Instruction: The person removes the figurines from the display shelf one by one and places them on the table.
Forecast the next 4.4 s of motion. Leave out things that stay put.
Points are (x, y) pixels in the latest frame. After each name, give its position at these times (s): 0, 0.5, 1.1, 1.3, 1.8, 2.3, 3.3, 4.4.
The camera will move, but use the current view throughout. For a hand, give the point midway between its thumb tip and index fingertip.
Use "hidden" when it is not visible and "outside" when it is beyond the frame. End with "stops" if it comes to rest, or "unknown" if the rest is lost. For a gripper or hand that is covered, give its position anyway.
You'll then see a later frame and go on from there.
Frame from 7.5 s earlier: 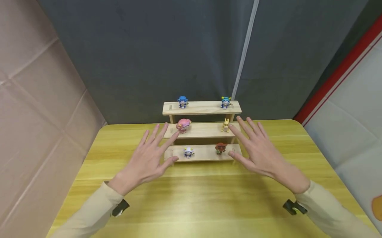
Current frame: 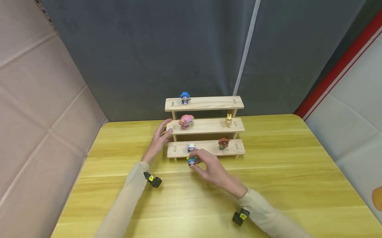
figurine with teal and green hat: hidden (190, 168) (187, 173) (187, 175) stops

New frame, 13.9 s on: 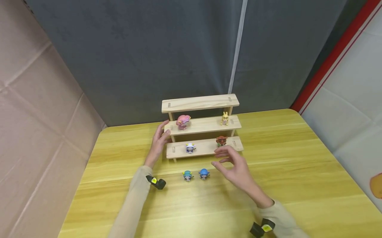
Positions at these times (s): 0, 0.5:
right hand: (214, 159) (222, 146)

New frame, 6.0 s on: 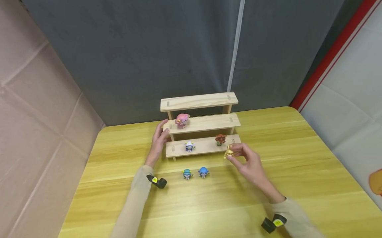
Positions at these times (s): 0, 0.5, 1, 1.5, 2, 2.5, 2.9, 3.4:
yellow rabbit figurine: hidden (224, 162) (220, 168) (219, 169) stops

